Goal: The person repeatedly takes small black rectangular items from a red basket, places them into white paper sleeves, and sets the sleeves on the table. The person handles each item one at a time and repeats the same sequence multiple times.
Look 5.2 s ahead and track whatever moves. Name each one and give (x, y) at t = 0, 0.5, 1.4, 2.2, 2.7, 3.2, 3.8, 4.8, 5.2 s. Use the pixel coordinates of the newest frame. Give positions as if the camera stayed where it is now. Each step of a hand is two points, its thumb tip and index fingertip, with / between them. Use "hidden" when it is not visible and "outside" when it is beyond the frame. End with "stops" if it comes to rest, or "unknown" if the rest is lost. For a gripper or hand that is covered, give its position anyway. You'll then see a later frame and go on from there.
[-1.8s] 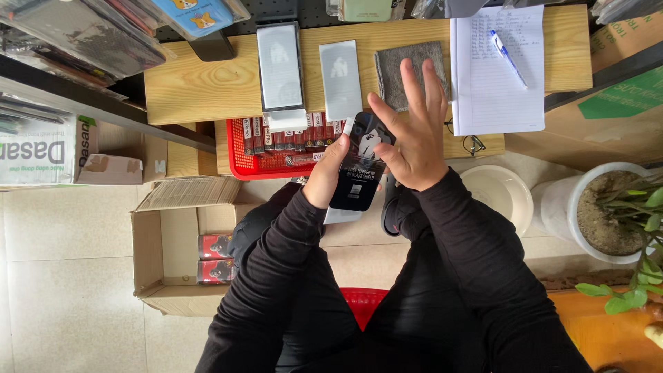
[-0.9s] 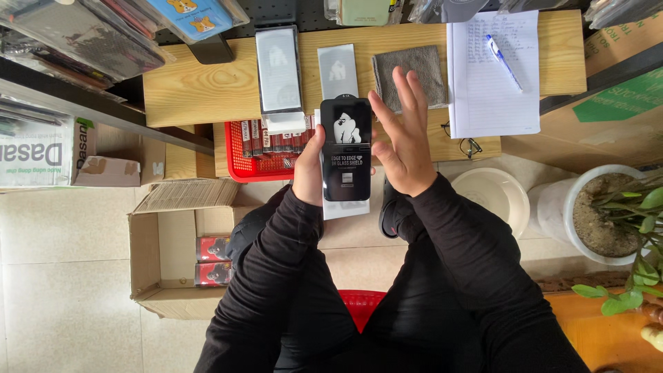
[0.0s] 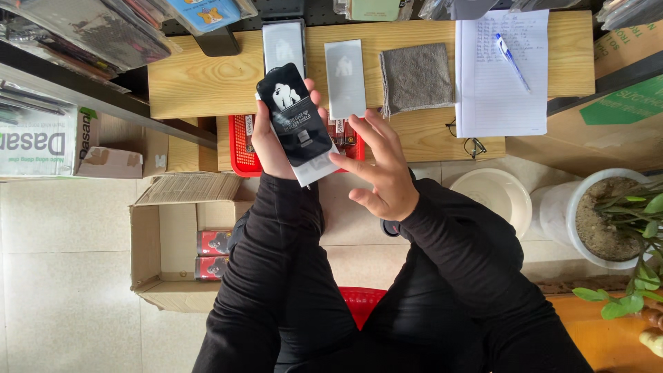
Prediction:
black screen protector with gorilla print: (295, 114) (314, 120) (307, 120) (358, 149) (370, 152) (394, 140) (401, 150) (396, 146) (385, 138)
white paper sleeve: (315, 169) (322, 171) (325, 174) (341, 157) (353, 149) (342, 136) (343, 141) (347, 148) (356, 147)
left hand: (265, 103)/(291, 82) (275, 97)/(324, 86) (269, 98)/(317, 89) (349, 137)/(350, 96) (385, 165)/(370, 101) (358, 135)/(342, 96) (352, 130)/(353, 101) (352, 124)/(367, 113) (353, 129)/(365, 106)
right hand: (352, 204)/(331, 160) (342, 215)/(320, 172) (345, 208)/(326, 166) (371, 183)/(348, 145) (386, 148)/(378, 103) (424, 117)/(410, 81) (438, 124)/(394, 89) (428, 117)/(390, 89) (404, 121)/(402, 85)

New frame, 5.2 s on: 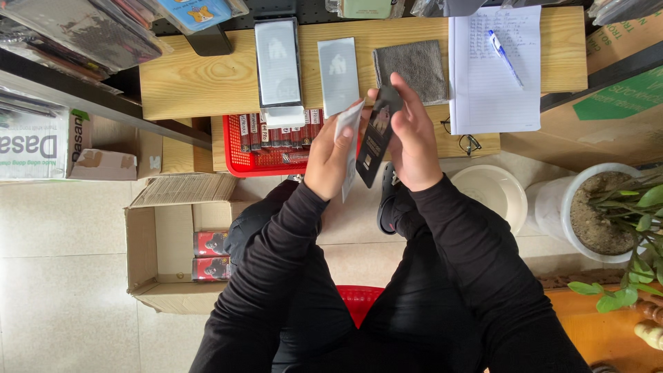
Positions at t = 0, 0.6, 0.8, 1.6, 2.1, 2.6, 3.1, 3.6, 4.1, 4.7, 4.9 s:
black screen protector with gorilla print: (378, 136) (361, 134) (360, 137) (362, 146) (360, 139) (373, 121) (387, 142) (393, 142) (388, 147) (415, 104) (413, 105)
white paper sleeve: (349, 145) (351, 191) (351, 198) (352, 201) (351, 199) (367, 130) (353, 146) (358, 156) (354, 161) (349, 139) (345, 137)
left hand: (346, 126)/(358, 103) (345, 134)/(371, 132) (335, 130)/(375, 126) (338, 133)/(378, 134) (336, 127)/(376, 131) (370, 145)/(377, 110) (350, 133)/(354, 145) (359, 142)/(354, 147) (368, 151)/(357, 150) (354, 135)/(360, 131) (353, 137)/(357, 131)
right hand: (397, 118)/(394, 82) (400, 115)/(391, 87) (395, 126)/(394, 92) (394, 139)/(396, 103) (394, 130)/(392, 95) (367, 137)/(380, 99) (396, 131)/(384, 94) (405, 131)/(391, 94) (397, 142)/(381, 101) (460, 88)/(450, 61) (454, 89)/(443, 67)

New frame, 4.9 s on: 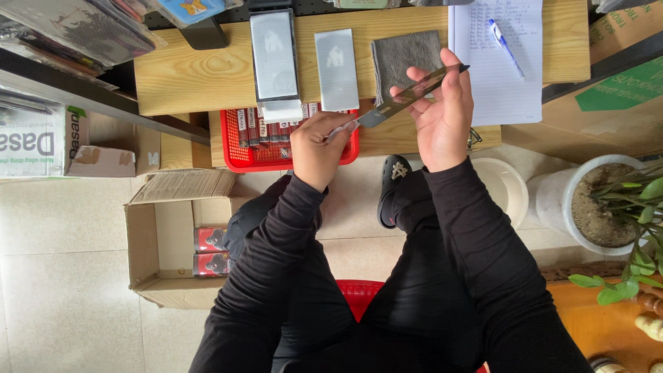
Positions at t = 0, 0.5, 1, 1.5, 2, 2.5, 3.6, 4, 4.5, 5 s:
black screen protector with gorilla print: (411, 96) (412, 93) (401, 98) (368, 108) hidden hidden hidden hidden hidden hidden
white paper sleeve: (343, 131) (350, 124) (352, 127) (350, 125) (347, 157) (355, 151) (324, 140) (358, 111) (380, 132) (377, 139)
left hand: (350, 130)/(355, 124) (349, 130)/(354, 120) (351, 133)/(358, 122) (359, 131)/(347, 151) (356, 124)/(356, 128) (371, 136)/(362, 123) (264, 90)/(291, 96) (338, 115)/(340, 118) (368, 134)/(362, 130) (371, 141)/(363, 135)
right hand: (453, 79)/(442, 57) (447, 77)/(442, 63) (418, 93)/(441, 63) (368, 125)/(380, 80) (353, 143)/(357, 114) (368, 130)/(368, 111) (324, 190)/(330, 200) (341, 143)/(341, 154) (401, 87)/(388, 113) (391, 90)/(406, 120)

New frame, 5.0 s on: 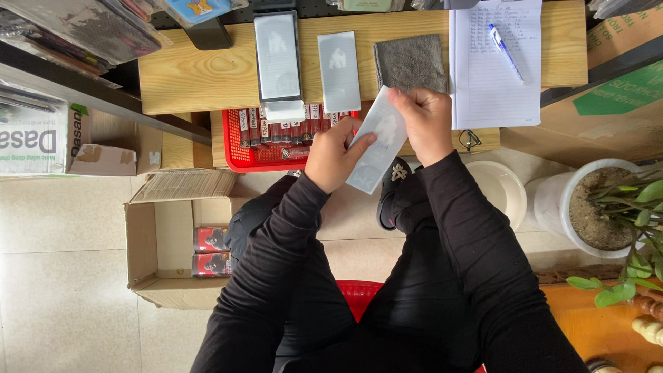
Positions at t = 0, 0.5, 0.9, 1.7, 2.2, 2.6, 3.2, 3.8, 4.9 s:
white paper sleeve: (379, 140) (310, 89) (276, 55) stops
white paper sleeve: (339, 72) (339, 72) (339, 72) (339, 72) (339, 72) (345, 74) (344, 100) (380, 118) (320, 167)
left hand: (373, 142)/(365, 135) (300, 93)/(285, 80) (272, 74)/(268, 62) (296, 80)/(271, 64) (331, 90)/(322, 97) (338, 100)/(334, 119) (337, 122)/(338, 125) (341, 130)/(327, 103) (292, 119)/(368, 131)
right hand: (393, 92)/(407, 122) (418, 77)/(414, 102) (384, 101)/(384, 121) (368, 116)/(374, 134) (372, 112)/(374, 125) (373, 116)/(374, 125) (370, 119)/(373, 122) (363, 135)/(358, 143) (327, 169)/(335, 180)

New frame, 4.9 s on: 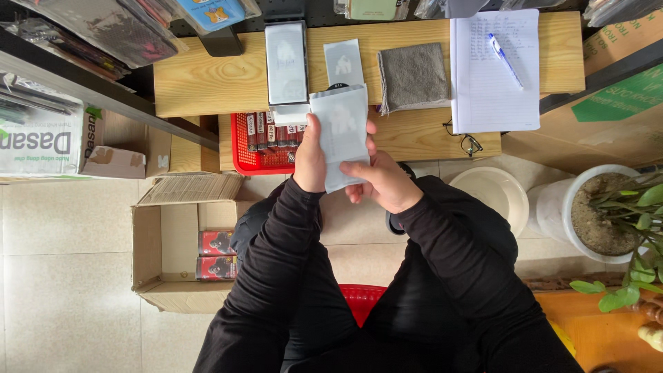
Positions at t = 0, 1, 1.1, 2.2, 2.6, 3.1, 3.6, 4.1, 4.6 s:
white paper sleeve: (341, 138) (328, 133) (322, 131) (388, 183) (397, 191) (395, 191) (377, 213) (364, 209) (352, 201)
black screen protector with gorilla print: (338, 88) (318, 72) (308, 69) (400, 125) (423, 123) (431, 124) (385, 160) (365, 159) (351, 151)
left hand: (303, 117)/(375, 130) (289, 111)/(362, 122) (282, 112)/(356, 119) (361, 141)/(423, 172) (380, 157)/(434, 177) (380, 154)/(433, 174) (359, 141)/(410, 155) (339, 127)/(389, 136) (320, 117)/(358, 114)
right hand: (335, 166)/(342, 178) (340, 177)/(338, 180) (336, 185)/(334, 187) (441, 126)/(385, 105) (473, 93)/(425, 82) (493, 77)/(449, 67) (423, 99)/(388, 93) (406, 120)/(383, 88) (361, 168)/(341, 124)

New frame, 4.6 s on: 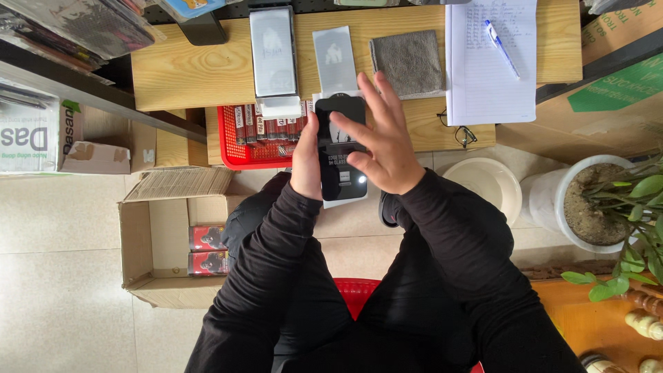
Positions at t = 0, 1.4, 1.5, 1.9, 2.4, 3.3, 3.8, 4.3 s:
white paper sleeve: (343, 202) (330, 208) (331, 208) (305, 195) (328, 208) (324, 204) (321, 201) (330, 211)
black screen protector with gorilla print: (342, 147) (347, 155) (344, 151) (312, 132) (342, 155) (317, 131) (331, 142) (354, 160)
left hand: (309, 112)/(348, 108) (327, 124)/(368, 130) (320, 121)/(362, 125) (273, 103)/(333, 103) (323, 117)/(356, 120) (281, 105)/(335, 100) (313, 104)/(355, 106) (341, 123)/(379, 147)
right hand: (352, 166)/(330, 119) (377, 148)/(367, 95) (371, 157)/(368, 99) (316, 232)/(290, 195) (345, 187)/(322, 142) (321, 233)/(293, 199) (332, 208)/(303, 175) (365, 170)/(342, 121)

